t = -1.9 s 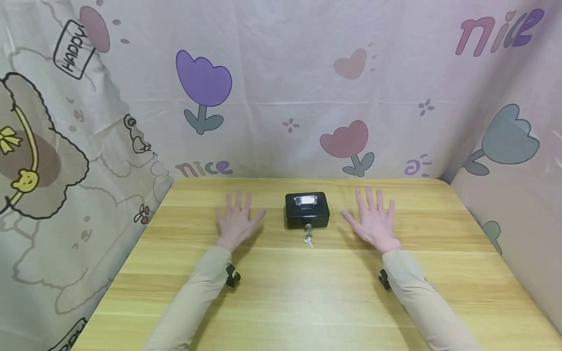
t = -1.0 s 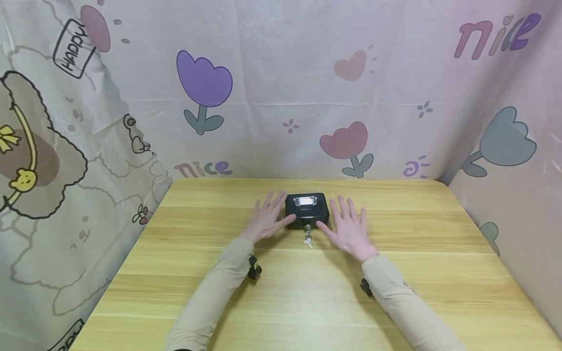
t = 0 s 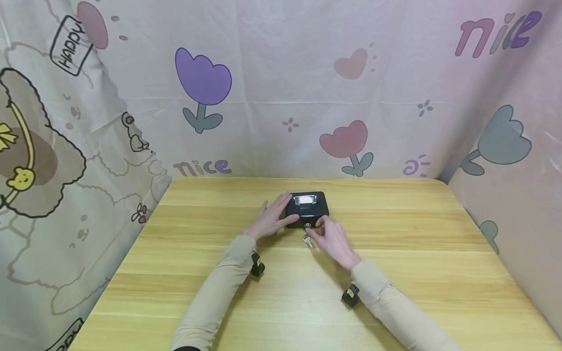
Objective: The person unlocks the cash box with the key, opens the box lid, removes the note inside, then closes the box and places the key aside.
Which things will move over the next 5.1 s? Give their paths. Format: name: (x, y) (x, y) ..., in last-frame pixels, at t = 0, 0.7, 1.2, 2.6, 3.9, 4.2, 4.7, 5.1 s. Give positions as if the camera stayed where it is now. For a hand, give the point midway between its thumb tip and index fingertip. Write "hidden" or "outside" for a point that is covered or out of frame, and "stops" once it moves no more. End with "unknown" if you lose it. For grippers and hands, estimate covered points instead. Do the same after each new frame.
right hand: (306, 231) (303, 235) (302, 236) (304, 235) (322, 212) stops

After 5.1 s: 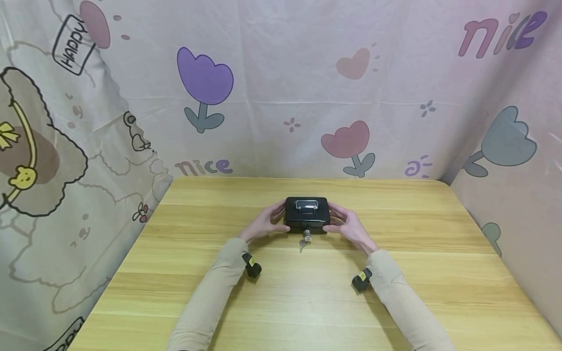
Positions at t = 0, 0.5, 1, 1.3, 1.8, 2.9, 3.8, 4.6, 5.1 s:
left hand: (282, 215) (283, 207) (284, 200) (277, 206) (281, 199) (286, 220) unknown
right hand: (321, 217) (323, 209) (324, 204) (325, 201) (325, 200) (314, 211) (299, 223) (300, 224) (302, 219)

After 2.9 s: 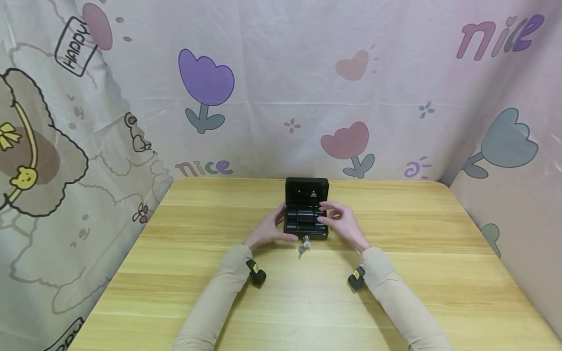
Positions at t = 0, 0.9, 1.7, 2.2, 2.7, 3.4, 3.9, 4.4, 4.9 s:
black coin tray: (306, 220) (304, 221) (305, 221) (306, 216) (319, 212) (348, 213) (353, 212) stops
right hand: (314, 212) (299, 223) (300, 225) (302, 220) (316, 218) (347, 219) (352, 217) (351, 214) (346, 213)

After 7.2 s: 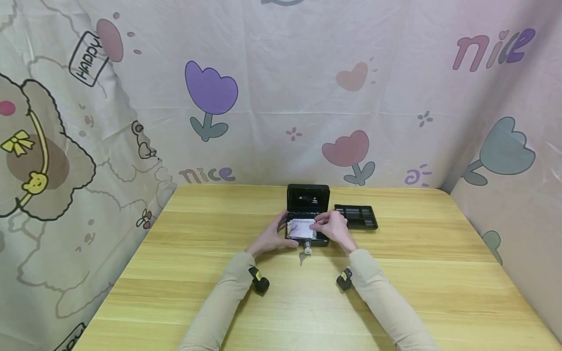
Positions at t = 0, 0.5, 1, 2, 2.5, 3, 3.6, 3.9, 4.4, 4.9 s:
folded purple banknote: (302, 228) (303, 227) (307, 221) (344, 231) (355, 242) (356, 244) (353, 246) stops
right hand: (307, 225) (309, 225) (313, 220) (347, 227) (357, 237) (359, 238) (358, 238) (358, 239) (358, 230) (326, 223)

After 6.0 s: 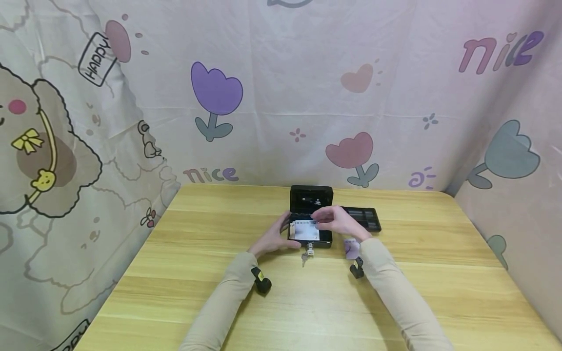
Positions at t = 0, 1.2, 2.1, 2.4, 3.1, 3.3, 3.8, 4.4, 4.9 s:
folded pale blue banknote: (306, 230) (305, 230) (306, 230) (307, 230) (311, 226) (315, 223) (327, 223) (353, 231) (372, 237)
right hand: (309, 224) (300, 225) (298, 222) (301, 224) (306, 215) (309, 211) (321, 210) (346, 219) (364, 225)

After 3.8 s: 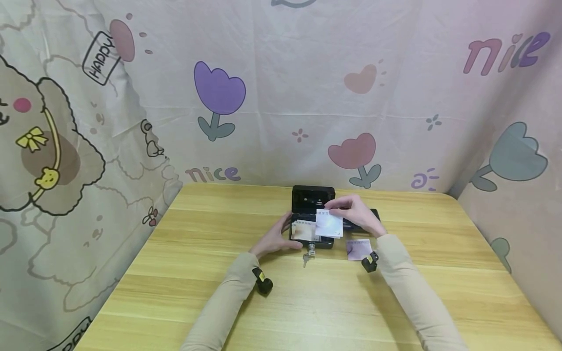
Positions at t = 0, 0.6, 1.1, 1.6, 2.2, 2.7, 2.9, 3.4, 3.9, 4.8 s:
folded pale blue banknote: (329, 223) (355, 232) (374, 238) (387, 243) (390, 249) stops
right hand: (323, 210) (348, 220) (366, 226) (379, 231) (383, 237) (382, 238) (382, 239) (381, 239) (382, 236) (372, 228)

